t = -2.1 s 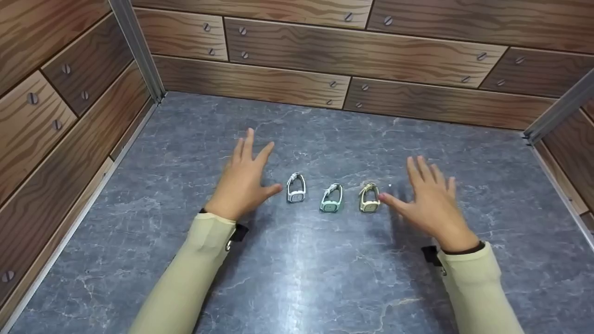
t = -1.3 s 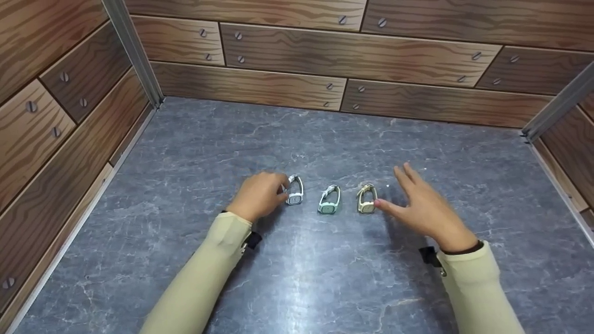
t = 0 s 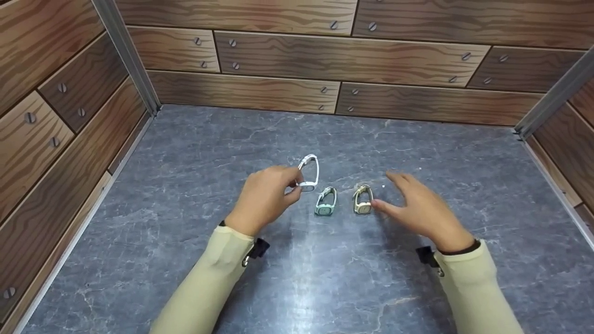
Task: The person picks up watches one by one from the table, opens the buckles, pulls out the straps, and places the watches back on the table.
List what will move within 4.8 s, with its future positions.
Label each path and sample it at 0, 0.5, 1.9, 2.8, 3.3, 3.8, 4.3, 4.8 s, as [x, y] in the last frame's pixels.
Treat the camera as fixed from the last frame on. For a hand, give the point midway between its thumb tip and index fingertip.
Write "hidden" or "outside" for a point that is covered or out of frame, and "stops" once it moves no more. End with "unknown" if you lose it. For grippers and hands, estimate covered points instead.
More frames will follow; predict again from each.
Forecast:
white wristwatch: [308, 173] [327, 172] [344, 200] [338, 203] [343, 204] [339, 202] stops
left hand: [308, 191] [323, 192] [339, 207] [336, 207] [346, 210] [348, 207] [346, 208] [342, 204]
right hand: [385, 190] [358, 193] [358, 201] [357, 210] [358, 207] [350, 207] stops

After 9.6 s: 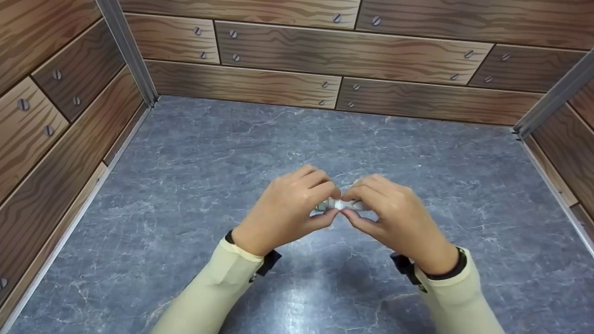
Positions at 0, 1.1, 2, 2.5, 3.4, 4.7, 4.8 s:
left hand: [342, 206] [343, 207] [346, 205] [343, 214] [350, 217] [348, 213] [347, 212]

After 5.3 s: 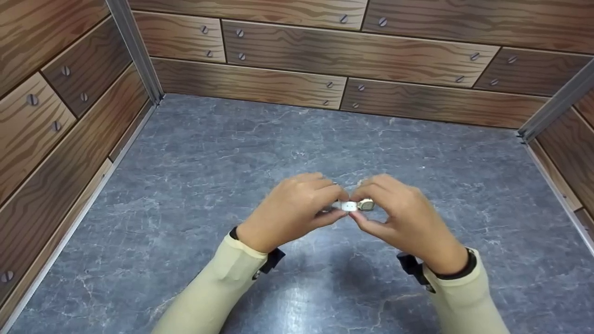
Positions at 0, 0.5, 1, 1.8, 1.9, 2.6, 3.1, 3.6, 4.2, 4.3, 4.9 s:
right hand: [359, 210] [356, 215] [359, 209] [362, 212] [360, 212] [362, 211] [362, 211] [367, 212] [365, 200] [366, 200] [362, 205]

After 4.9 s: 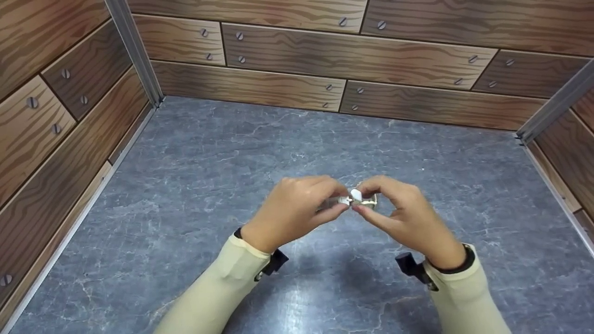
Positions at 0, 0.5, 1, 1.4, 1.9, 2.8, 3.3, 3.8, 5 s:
white wristwatch: [349, 200] [346, 202] [341, 205] [338, 212] [342, 209] [348, 201] [345, 203] stops
left hand: [354, 204] [352, 207] [351, 213] [348, 217] [347, 215] [350, 208] [353, 210] [358, 206] [355, 199]
right hand: [362, 207] [359, 208] [354, 212] [351, 219] [354, 219] [361, 206] [357, 210] [362, 204] [355, 212]

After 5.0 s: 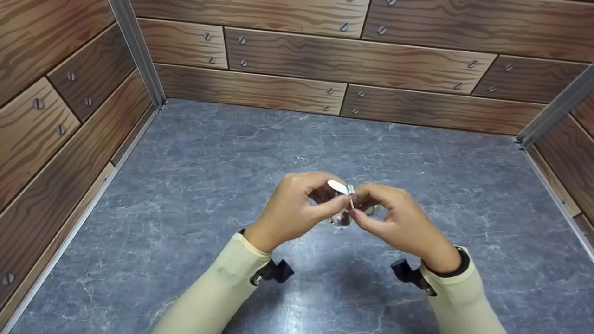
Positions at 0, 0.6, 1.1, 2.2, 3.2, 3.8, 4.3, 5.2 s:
white wristwatch: [343, 202] [349, 204] [346, 204] [339, 201] [295, 201] [296, 200] [301, 204] [301, 204]
left hand: [355, 200] [362, 201] [354, 194] [341, 192] [291, 190] [298, 188] [310, 165] [319, 195]
right hand: [355, 214] [358, 207] [359, 206] [365, 193] [314, 186] [318, 186] [395, 180] [364, 207]

